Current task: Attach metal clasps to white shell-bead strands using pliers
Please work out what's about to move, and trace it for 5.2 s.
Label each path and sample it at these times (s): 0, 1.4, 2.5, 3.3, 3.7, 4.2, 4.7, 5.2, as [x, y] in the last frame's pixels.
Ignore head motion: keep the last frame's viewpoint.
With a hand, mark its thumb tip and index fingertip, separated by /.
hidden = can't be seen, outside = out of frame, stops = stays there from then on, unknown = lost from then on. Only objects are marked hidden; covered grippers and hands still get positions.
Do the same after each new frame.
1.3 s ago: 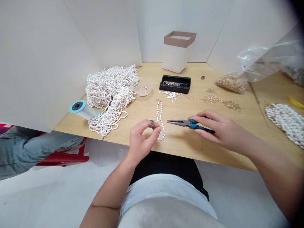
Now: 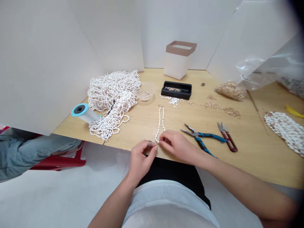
blue-handled needle-nose pliers: [199, 136] [199, 136] [199, 126] [192, 118] [193, 117] [194, 117] [194, 118] [196, 119]
short white shell-bead strand: [161, 124] [163, 118] stops
left hand: [156, 147]/[156, 150] [163, 129]/[164, 130] [162, 123]/[162, 124] stops
right hand: [161, 141]/[161, 144] [166, 128]/[164, 128] [205, 136]/[201, 126] [200, 128]/[193, 114] [201, 124]/[195, 112] [203, 124]/[195, 112] [204, 125]/[197, 116] [204, 126]/[199, 116]

